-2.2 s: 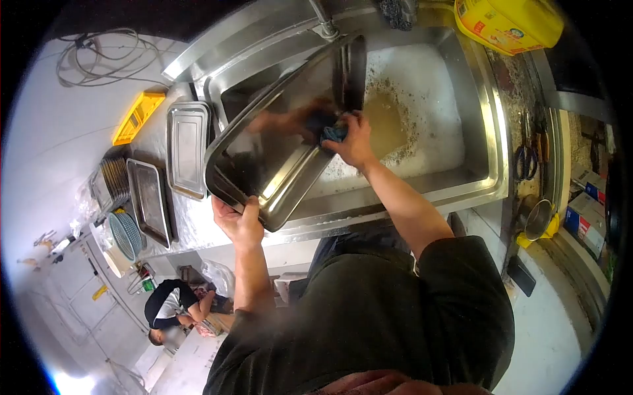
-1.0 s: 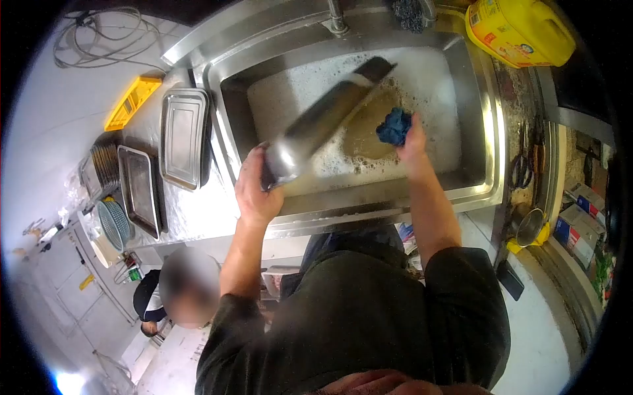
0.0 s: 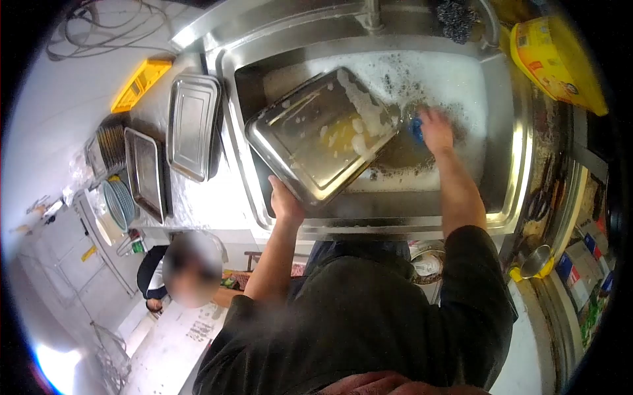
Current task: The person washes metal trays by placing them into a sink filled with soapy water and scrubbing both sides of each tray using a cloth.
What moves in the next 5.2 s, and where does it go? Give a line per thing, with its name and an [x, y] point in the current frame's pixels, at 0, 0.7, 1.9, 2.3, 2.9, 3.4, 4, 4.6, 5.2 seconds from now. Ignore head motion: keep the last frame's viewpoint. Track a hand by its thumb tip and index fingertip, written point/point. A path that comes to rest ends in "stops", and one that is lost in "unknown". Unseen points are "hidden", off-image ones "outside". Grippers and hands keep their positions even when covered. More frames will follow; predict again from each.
deep shiny steel tray: [322, 133] [325, 130] [334, 124] [332, 127] [337, 128] [340, 119] [340, 125] [298, 158] [293, 160]
blue cloth: [417, 128] [317, 114] [286, 84] [358, 73] [394, 126] [330, 149] [408, 120] [375, 62] [373, 144]
left hand: [272, 175]/[289, 169] [279, 164]/[290, 169] [308, 157]/[283, 163] [307, 160]/[285, 166] [304, 145]/[298, 152] [281, 132]/[302, 136] [290, 147]/[306, 147] [242, 220]/[252, 240] [230, 240]/[246, 257]
right hand: [425, 122]/[422, 112] [293, 134]/[295, 106] [268, 107]/[271, 87] [359, 68]/[366, 70] [392, 125]/[402, 127] [309, 157]/[322, 141] [406, 122]/[415, 123] [384, 61]/[375, 61] [378, 125]/[362, 126]

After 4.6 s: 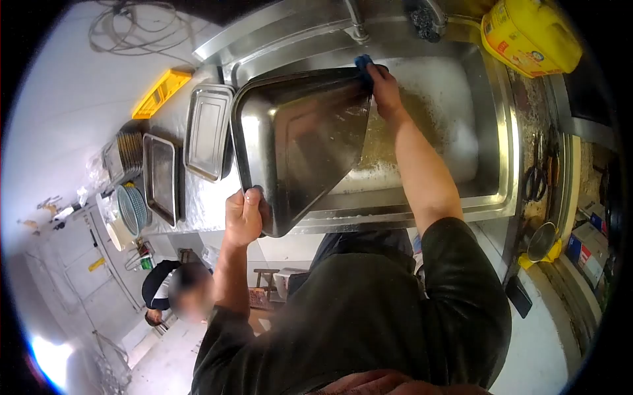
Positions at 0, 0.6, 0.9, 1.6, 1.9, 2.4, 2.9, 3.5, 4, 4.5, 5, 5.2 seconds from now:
deep shiny steel tray: [302, 141] [303, 141] [308, 138] [293, 144] [295, 179] [284, 206] [295, 169] [278, 175] [276, 166] [295, 226] [288, 217] [311, 215]
blue cloth: [364, 66] [370, 140] [367, 133] [356, 112] [364, 122] hidden hidden hidden hidden hidden [395, 230] [385, 263]
left hand: [252, 186]/[260, 208] [241, 204]/[254, 224] [250, 209]/[266, 225] [267, 210]/[277, 219] [267, 227]/[270, 226] [275, 262]/[279, 245] [313, 232]/[309, 222] [308, 232]/[305, 222] [301, 233]/[285, 214] [304, 275]/[289, 257] [265, 262]/[258, 253] [207, 209]/[206, 200]
right hand: [371, 63]/[364, 66] [373, 123]/[359, 125] [380, 137]/[368, 135] [373, 92]/[357, 92] [380, 107]/[365, 102] [378, 147]/[351, 122] [357, 109]/[335, 98] [341, 98]/[330, 91] [376, 116]/[390, 112] [398, 119]/[369, 126] [383, 203]/[387, 210] [377, 235]/[378, 241]

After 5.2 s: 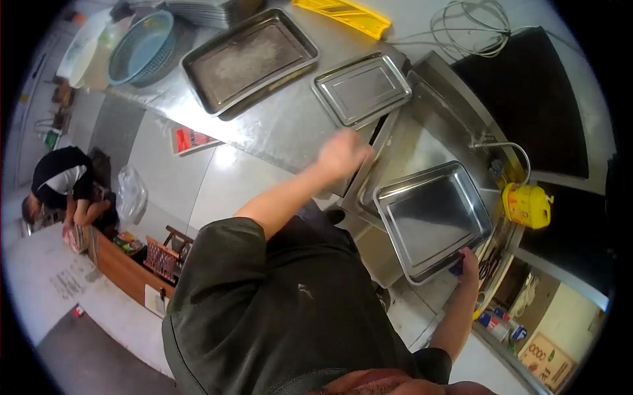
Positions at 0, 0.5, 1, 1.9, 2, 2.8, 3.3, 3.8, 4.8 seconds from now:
deep shiny steel tray: [432, 219] [426, 206] [382, 162] [351, 126] stops
blue cloth: [457, 267] [439, 259] [400, 203] [379, 180] [384, 185] [450, 214] [445, 235] [454, 226] [450, 228]
shallow ribbed steel tray: [362, 90] [365, 88] [357, 112] [355, 116] stops
dark stained metal tray: [249, 61] [249, 61] [249, 61] [250, 58] [249, 56] [411, 152] [436, 173] [418, 163] [459, 185]
left hand: [369, 151]/[355, 138] [345, 107]/[344, 117] [329, 132]/[329, 144] [206, 93]/[208, 96] [201, 93]/[202, 95] [384, 180]/[375, 184] [435, 200]/[423, 203] [373, 179]/[372, 176] [427, 194]/[423, 193]
right hand: [461, 249]/[459, 253] [447, 243]/[443, 246] [407, 183]/[402, 186] [390, 164]/[386, 175] [398, 174]/[390, 184] [463, 197]/[450, 195] [457, 221]/[450, 223] [464, 217]/[458, 216] [459, 220]/[453, 219]

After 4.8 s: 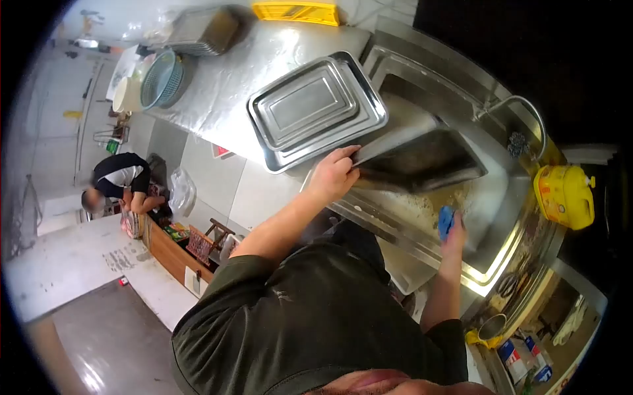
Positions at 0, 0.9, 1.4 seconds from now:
blue cloth: [446, 222] [413, 176] [376, 81]
dark stained metal tray: [420, 158] [292, 105] [299, 110]
left hand: [356, 170]/[348, 168] [252, 141]/[250, 151] [202, 134]/[205, 144]
right hand: [458, 212]/[453, 211] [441, 177]/[445, 177] [399, 60]/[410, 55]

